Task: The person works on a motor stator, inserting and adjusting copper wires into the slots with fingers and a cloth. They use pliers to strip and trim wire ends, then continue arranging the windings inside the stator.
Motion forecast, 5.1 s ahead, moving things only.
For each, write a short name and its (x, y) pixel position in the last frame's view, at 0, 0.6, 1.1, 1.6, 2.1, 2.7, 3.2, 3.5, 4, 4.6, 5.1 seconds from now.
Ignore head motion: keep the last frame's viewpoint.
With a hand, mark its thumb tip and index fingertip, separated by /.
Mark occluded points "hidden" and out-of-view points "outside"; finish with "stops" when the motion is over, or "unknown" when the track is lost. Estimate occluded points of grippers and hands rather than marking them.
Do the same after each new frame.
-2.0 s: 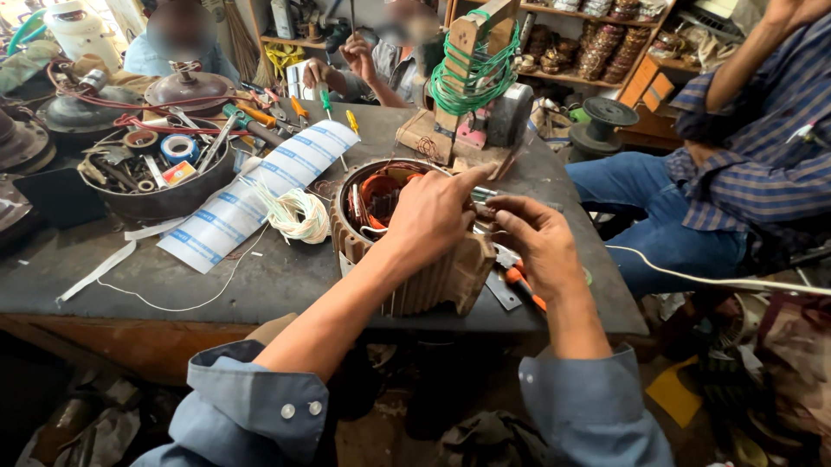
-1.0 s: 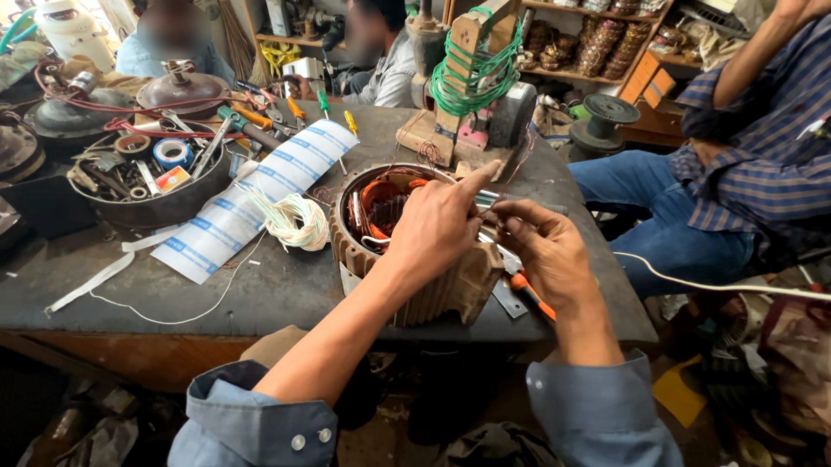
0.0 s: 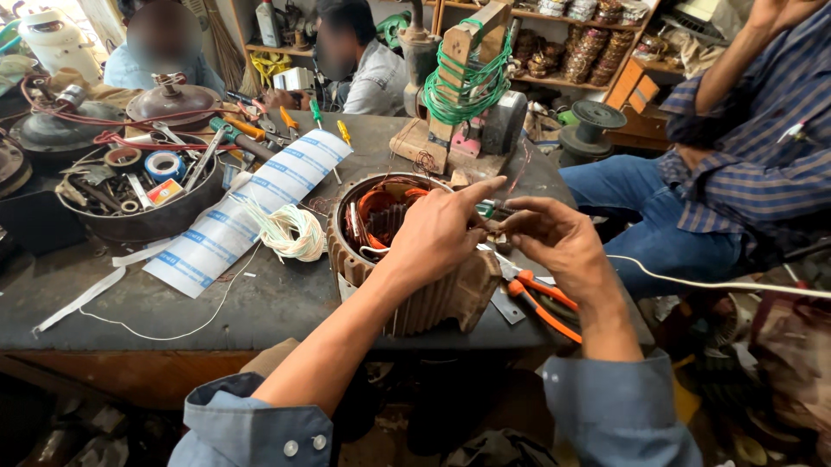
dark grey-brown cloth: (504, 450) (504, 450) (504, 450) (504, 450) (504, 450) (504, 450) (504, 450) (504, 450) (504, 450) (557, 342) (481, 246)
copper lead wire strands: (496, 233) (495, 240) (498, 243) (505, 241) (503, 209) (524, 268) (541, 214) (543, 215) (566, 234) (539, 182) (486, 212)
left hand: (484, 233)/(506, 174) (483, 235)/(503, 172) (479, 235)/(500, 166) (477, 235)/(498, 163) (476, 232)/(495, 158) (481, 229)/(502, 155) (470, 227)/(491, 156) (468, 231)/(488, 156) (471, 231)/(490, 161) (477, 220)/(474, 156) (462, 223)/(463, 154)
right hand: (513, 241)/(509, 205) (510, 249)/(500, 216) (510, 246)/(508, 215) (539, 260)/(526, 241) (527, 206)/(523, 195) (560, 274)/(550, 263) (608, 208)/(599, 198) (614, 214)/(608, 204) (531, 446)/(520, 400) (595, 323)/(607, 288) (481, 227)/(481, 210)

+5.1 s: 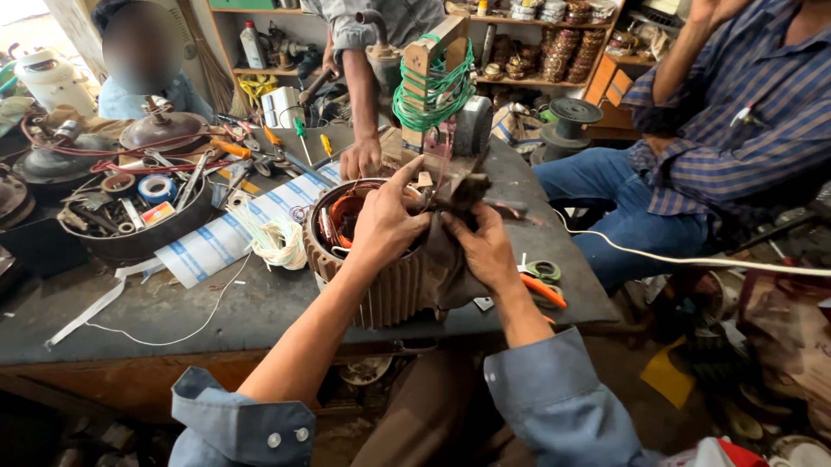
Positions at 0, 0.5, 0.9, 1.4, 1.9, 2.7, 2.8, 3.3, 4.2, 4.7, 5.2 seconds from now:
dark grey-brown cloth: (454, 240) (455, 242) (461, 238) (478, 248) (519, 253) (461, 244) (462, 255) (514, 252) (508, 319) (529, 369) (604, 359)
copper lead wire strands: (448, 206) (451, 204) (446, 199) (452, 217) (477, 218) (448, 211) (448, 218) (491, 202) (476, 253) (479, 275) (521, 255)
left hand: (425, 218)/(421, 154) (414, 224)/(427, 146) (413, 226)/(430, 150) (419, 229)/(430, 152) (430, 229)/(429, 153) (419, 230)/(423, 150) (421, 231)/(424, 150) (428, 229)/(429, 150) (426, 235)/(429, 158) (432, 241)/(442, 165) (440, 244)/(458, 173)
right hand: (446, 220)/(445, 205) (467, 219)/(470, 199) (468, 212)/(469, 195) (478, 216)/(476, 193) (510, 228)/(522, 199) (469, 226)/(470, 215) (470, 233)/(468, 228) (523, 232)/(521, 204) (533, 284)/(535, 265) (554, 344)/(547, 333) (633, 316)/(672, 294)

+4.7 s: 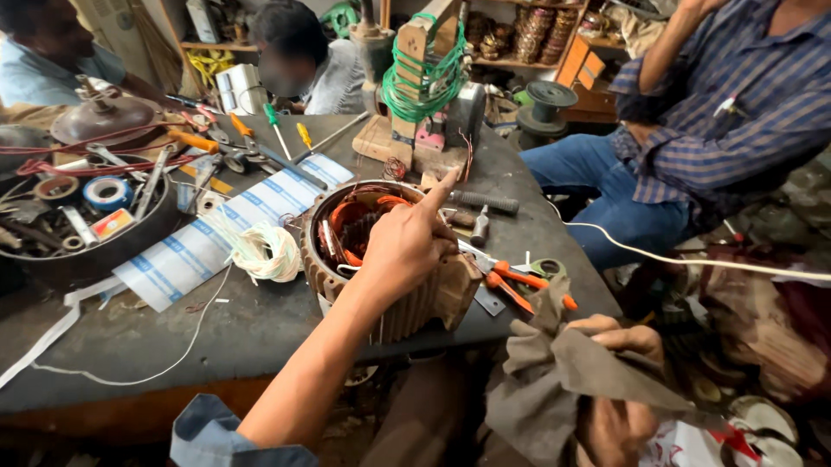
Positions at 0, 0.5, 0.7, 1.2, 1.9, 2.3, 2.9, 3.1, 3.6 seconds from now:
dark grey-brown cloth: (558, 383) (619, 360) (541, 335) (493, 301) (517, 353) (541, 370) (500, 310) (484, 299) (464, 272)
copper lead wire strands: (506, 288) (551, 266) (546, 265) (475, 232) (511, 270) (516, 278) (538, 274) (549, 270) (516, 183)
left hand: (448, 248)/(459, 167) (459, 253)/(480, 176) (459, 253)/(477, 170) (450, 250)/(469, 167) (458, 254)/(485, 177) (460, 255)/(489, 179) (452, 252)/(481, 171) (454, 248)/(478, 163) (434, 229)/(447, 148)
right hand: (596, 363)/(586, 350) (656, 321)/(694, 298) (549, 306)/(562, 265) (477, 258)/(483, 242) (547, 295)/(517, 278) (584, 345)/(571, 315) (509, 304)/(518, 261) (483, 281)/(491, 253) (470, 217)/(475, 197)

